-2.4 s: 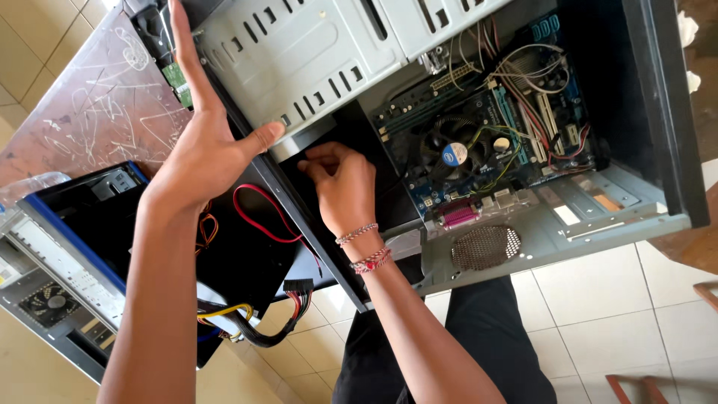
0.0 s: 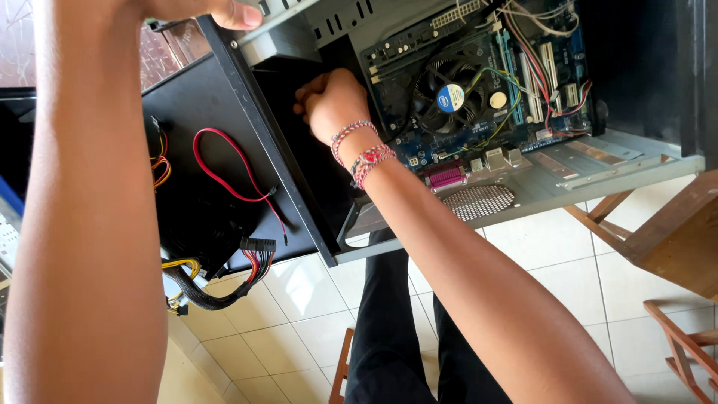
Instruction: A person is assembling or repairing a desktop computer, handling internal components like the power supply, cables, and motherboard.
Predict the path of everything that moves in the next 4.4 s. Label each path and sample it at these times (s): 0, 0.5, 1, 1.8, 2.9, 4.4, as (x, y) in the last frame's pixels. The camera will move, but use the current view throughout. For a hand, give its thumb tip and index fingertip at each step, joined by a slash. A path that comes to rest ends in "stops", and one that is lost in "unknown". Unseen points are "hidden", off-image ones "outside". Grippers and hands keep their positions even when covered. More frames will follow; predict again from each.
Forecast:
right hand: (308, 99)/(294, 100) (293, 83)/(297, 82) (289, 81)/(293, 80) (306, 84)/(321, 80) (434, 132)/(411, 87) (640, 81)/(654, 47)

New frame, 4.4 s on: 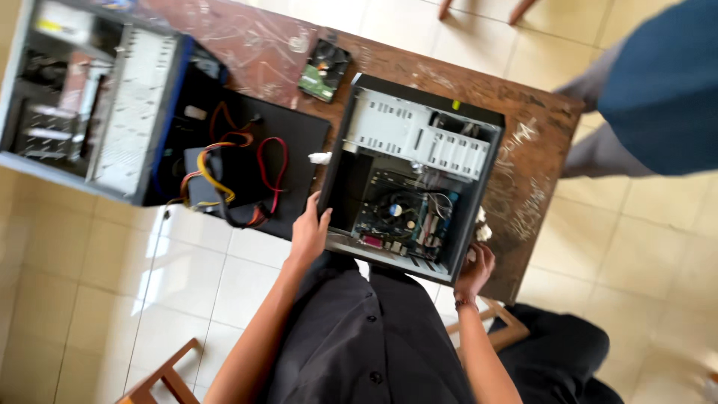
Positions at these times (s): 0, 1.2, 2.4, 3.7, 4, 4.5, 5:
crumpled white tissue wad: (472, 255) (492, 278) hidden hidden hidden hidden (465, 266)
left hand: (328, 210)/(321, 193) (333, 219)/(324, 196) (380, 245)/(375, 243) (268, 202)/(282, 198) (281, 201)/(295, 198) (278, 207)/(293, 205) (331, 192)/(321, 171)
right hand: (462, 257)/(469, 246) (495, 272)/(497, 268) (474, 257)/(473, 254) (469, 246)/(468, 235) (471, 257)/(477, 252) (480, 241)/(481, 238) (469, 261)/(462, 256)

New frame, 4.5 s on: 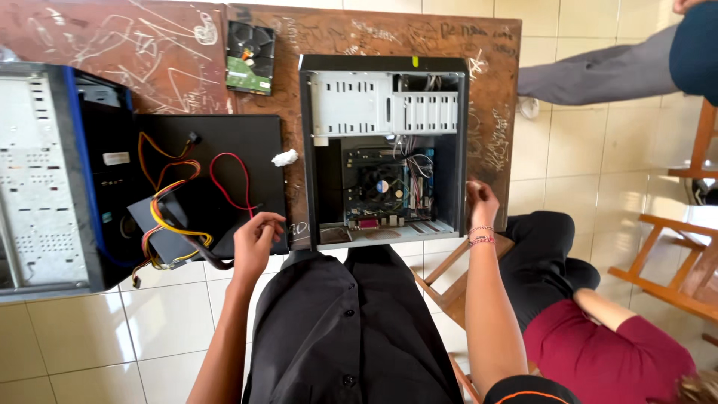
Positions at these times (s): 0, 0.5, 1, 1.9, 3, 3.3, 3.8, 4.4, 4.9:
crumpled white tissue wad: hidden (474, 215) (470, 208) (358, 160) (341, 154) stops
left hand: (269, 229)/(284, 221) (324, 194)/(302, 175) (323, 198)/(306, 183) (341, 175)/(345, 172) (349, 165)/(347, 169) stops
right hand: (471, 184)/(471, 181) (477, 210)/(468, 208) (474, 204)/(463, 205) (357, 162)/(355, 156) (346, 152)/(341, 156) (347, 154)/(343, 156) (341, 158)/(345, 150) (340, 152)/(342, 143) (347, 154)/(346, 149)

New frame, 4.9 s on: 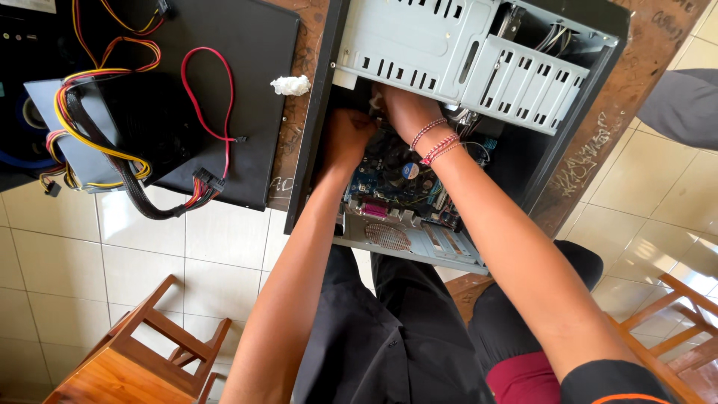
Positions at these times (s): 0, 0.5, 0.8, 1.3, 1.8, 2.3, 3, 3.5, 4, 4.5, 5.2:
crumpled white tissue wad: (375, 102) (364, 130) (357, 146) (357, 158) (351, 161) (357, 165) (396, 211) (346, 204) (347, 203) stops
left hand: (380, 126)/(375, 124) (339, 176)/(346, 171) (347, 172)/(350, 160) (352, 169)/(357, 150) (349, 165)/(359, 150) (353, 169)/(358, 151) (347, 179)/(348, 144) (343, 173)/(351, 144) (334, 169)/(350, 144) stops
right hand: (379, 105)/(380, 97) (362, 168)/(366, 166) (355, 151)/(361, 149) (359, 159)/(363, 154) (355, 170)/(358, 163) (359, 171)/(362, 165) (394, 214)/(395, 210) (342, 205)/(351, 200) (349, 206)/(353, 202) stops

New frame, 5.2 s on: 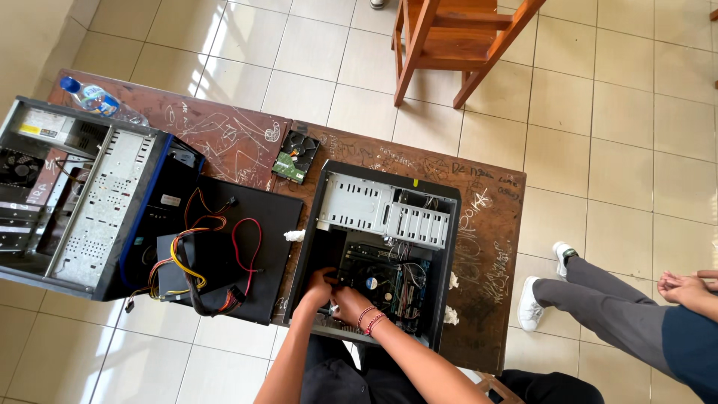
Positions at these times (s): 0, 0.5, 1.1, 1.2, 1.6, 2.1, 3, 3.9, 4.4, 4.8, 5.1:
crumpled white tissue wad: (333, 307) (338, 308) (336, 310) (333, 308) (336, 308) (339, 309) (471, 296) stops
left hand: (325, 286)/(335, 268) (328, 285)/(338, 267) (325, 287)/(335, 268) (326, 288)/(336, 268) (325, 286)/(337, 269) (334, 286)/(340, 269) (327, 282)/(337, 271) (273, 337)/(279, 322) (186, 299)/(157, 284) (205, 299)/(186, 270) (216, 281)/(188, 260)
right hand: (335, 310)/(337, 309) (339, 308)/(341, 308) (338, 310)/(337, 306) (337, 311)/(336, 307) (338, 311)/(336, 308) (337, 311)/(339, 307) (474, 291)/(476, 293) (450, 321)/(466, 303) unknown

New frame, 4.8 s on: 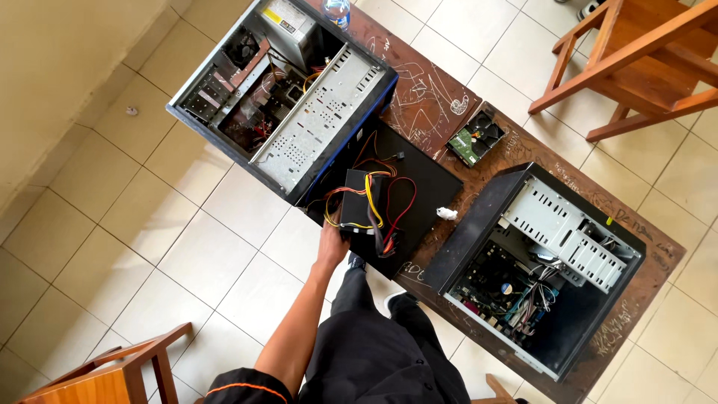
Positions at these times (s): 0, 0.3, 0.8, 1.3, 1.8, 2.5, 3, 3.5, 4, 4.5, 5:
power supply unit with colored cables: (363, 203) (376, 198) (368, 194) (358, 188) stops
dark-handled screwdriver: hidden hidden hidden hidden hidden (571, 350) (600, 356) (632, 343) (538, 316) (530, 313) (554, 325)
left hand: (349, 237)/(344, 204) (390, 233)/(364, 200) (358, 217)/(351, 194) (357, 230)/(333, 221) (418, 289)/(414, 271) (483, 285)/(478, 273) (470, 282)/(466, 262) (470, 282)/(459, 262) (467, 283)/(462, 266) (473, 283)/(472, 284) (488, 297)/(466, 302)

